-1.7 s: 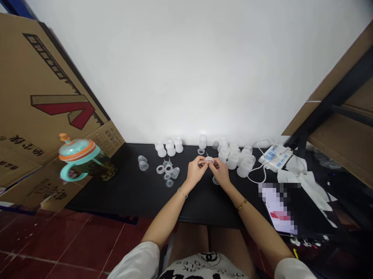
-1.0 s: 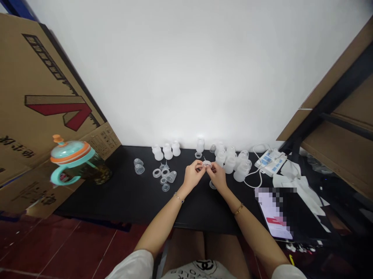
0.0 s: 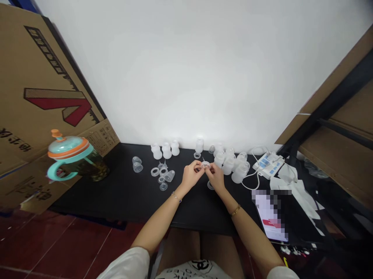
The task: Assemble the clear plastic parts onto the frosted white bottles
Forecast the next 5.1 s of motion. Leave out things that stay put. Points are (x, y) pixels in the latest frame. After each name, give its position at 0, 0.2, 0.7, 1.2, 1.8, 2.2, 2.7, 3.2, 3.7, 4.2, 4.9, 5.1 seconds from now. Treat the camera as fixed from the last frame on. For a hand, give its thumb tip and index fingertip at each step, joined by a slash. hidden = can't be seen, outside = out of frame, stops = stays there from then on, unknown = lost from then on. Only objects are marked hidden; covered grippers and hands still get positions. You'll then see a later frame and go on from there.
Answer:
right hand: (206, 166)/(206, 170) (206, 166)/(207, 170) (206, 166)/(206, 170) (206, 166)/(207, 171) (208, 165)/(209, 165) (206, 165)/(207, 161) (204, 166)/(205, 169) stops

